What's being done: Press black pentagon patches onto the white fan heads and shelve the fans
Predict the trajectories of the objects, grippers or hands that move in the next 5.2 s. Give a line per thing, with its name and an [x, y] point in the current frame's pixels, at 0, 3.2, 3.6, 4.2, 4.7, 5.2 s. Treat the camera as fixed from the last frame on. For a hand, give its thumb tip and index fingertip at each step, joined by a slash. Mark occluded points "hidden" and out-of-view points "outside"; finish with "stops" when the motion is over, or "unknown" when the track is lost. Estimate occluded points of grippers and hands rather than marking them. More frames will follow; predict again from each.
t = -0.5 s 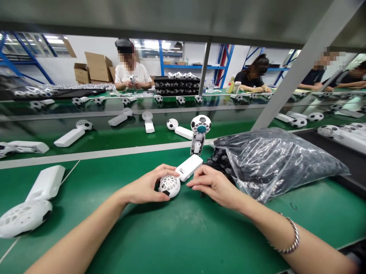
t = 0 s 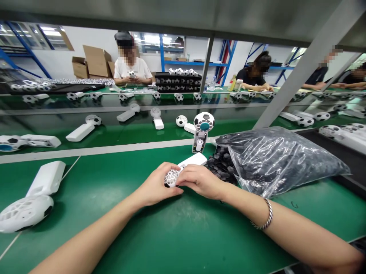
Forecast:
white soccer-ball handheld fan: [183, 170] [189, 129] stops
white soccer-ball handheld fan: [129, 113] [168, 120] [163, 179] [180, 176] [177, 172] [180, 175]
left hand: [180, 189]/[181, 170] [159, 126]/[156, 122] [146, 192]/[148, 173] [185, 182]/[182, 161] [182, 177]/[177, 158] [185, 183]/[183, 162]

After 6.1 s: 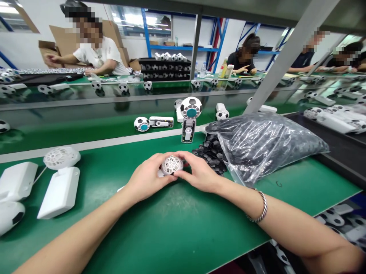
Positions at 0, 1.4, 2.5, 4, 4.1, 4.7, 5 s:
white soccer-ball handheld fan: [166, 167] [160, 164] [166, 160] stops
left hand: [175, 176]/[175, 156] [178, 175]/[172, 156] [172, 183]/[180, 161] [176, 176]/[179, 165] [179, 179]/[180, 165] [165, 185]/[171, 160] [169, 181]/[169, 160]
right hand: [178, 170]/[174, 155] [177, 172]/[178, 172] [187, 171]/[181, 172] [181, 175]/[185, 174] [192, 185]/[193, 177] [185, 172]/[182, 175] [177, 170]/[174, 173]

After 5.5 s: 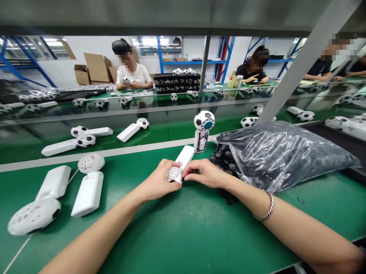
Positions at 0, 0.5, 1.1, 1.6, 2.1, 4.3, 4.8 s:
white soccer-ball handheld fan: [180, 165] [181, 164] [183, 163] [183, 163] [183, 164] [177, 114] [177, 114]
white soccer-ball handheld fan: hidden hidden hidden hidden hidden [18, 141] [43, 140]
left hand: [180, 184]/[180, 168] [183, 180]/[180, 169] [181, 179]/[181, 171] [182, 179]/[179, 170] [182, 180]/[180, 171] [61, 189]/[54, 169] [48, 149]/[34, 150]
right hand: [185, 179]/[184, 178] [183, 177]/[183, 174] [182, 178]/[183, 175] [181, 178]/[183, 175] [181, 177]/[183, 176] [206, 179]/[202, 180] unknown

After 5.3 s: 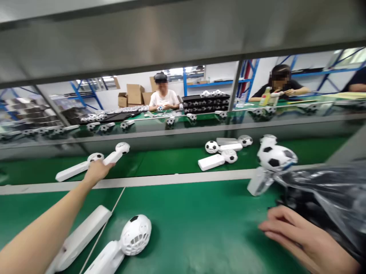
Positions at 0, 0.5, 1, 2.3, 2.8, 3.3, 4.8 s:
white soccer-ball handheld fan: [115, 155] [237, 255] [288, 268] [292, 271] [280, 263] [274, 257] [280, 253]
open-handled soccer fan with blue center: [270, 168] [270, 168] [270, 168] [270, 168] [265, 166] [283, 171] [283, 171]
left hand: [116, 162]/[106, 168] [213, 269]/[198, 243] [278, 264]/[253, 212] [280, 269]/[267, 225] [275, 259]/[262, 218] [257, 253]/[257, 215] [287, 264]/[256, 219]

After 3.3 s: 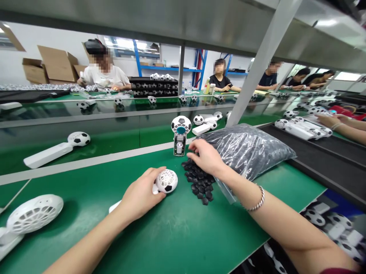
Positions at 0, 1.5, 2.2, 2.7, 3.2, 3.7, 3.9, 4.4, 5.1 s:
white soccer-ball handheld fan: [158, 186] [156, 182] [156, 183] [158, 183] [158, 174] [162, 175] stops
left hand: [161, 191]/[166, 169] [174, 190]/[166, 171] [173, 190]/[167, 173] [172, 193]/[170, 173] [170, 193]/[171, 172] [165, 197]/[172, 176] [170, 198]/[173, 176] [173, 191]/[174, 176] [171, 193]/[173, 179]
right hand: [186, 154]/[189, 148] [175, 186]/[177, 186] [174, 189]/[171, 175] [177, 176]/[175, 172] [181, 178]/[181, 178] [178, 182]/[177, 183] [174, 189]/[174, 189] [172, 187]/[175, 188] [176, 170]/[177, 172]

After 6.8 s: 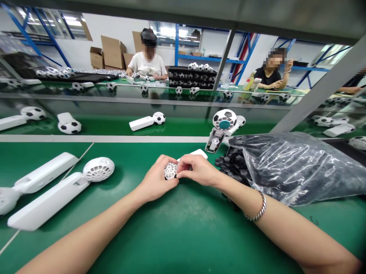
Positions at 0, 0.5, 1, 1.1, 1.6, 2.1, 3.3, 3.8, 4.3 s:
white soccer-ball handheld fan: [66, 192] [66, 192] [115, 177] [122, 175] [182, 164] [192, 172] stops
white soccer-ball handheld fan: [178, 166] [171, 122] [188, 126] stops
left hand: [177, 180]/[178, 167] [163, 125]/[150, 111] unknown
right hand: [178, 177]/[181, 175] [211, 177]/[209, 169] [223, 176]/[224, 177] [222, 175]/[223, 177] [216, 179]/[209, 175] [222, 169]/[219, 170] [207, 180]/[208, 163] [206, 181]/[207, 163] [212, 171]/[211, 161]

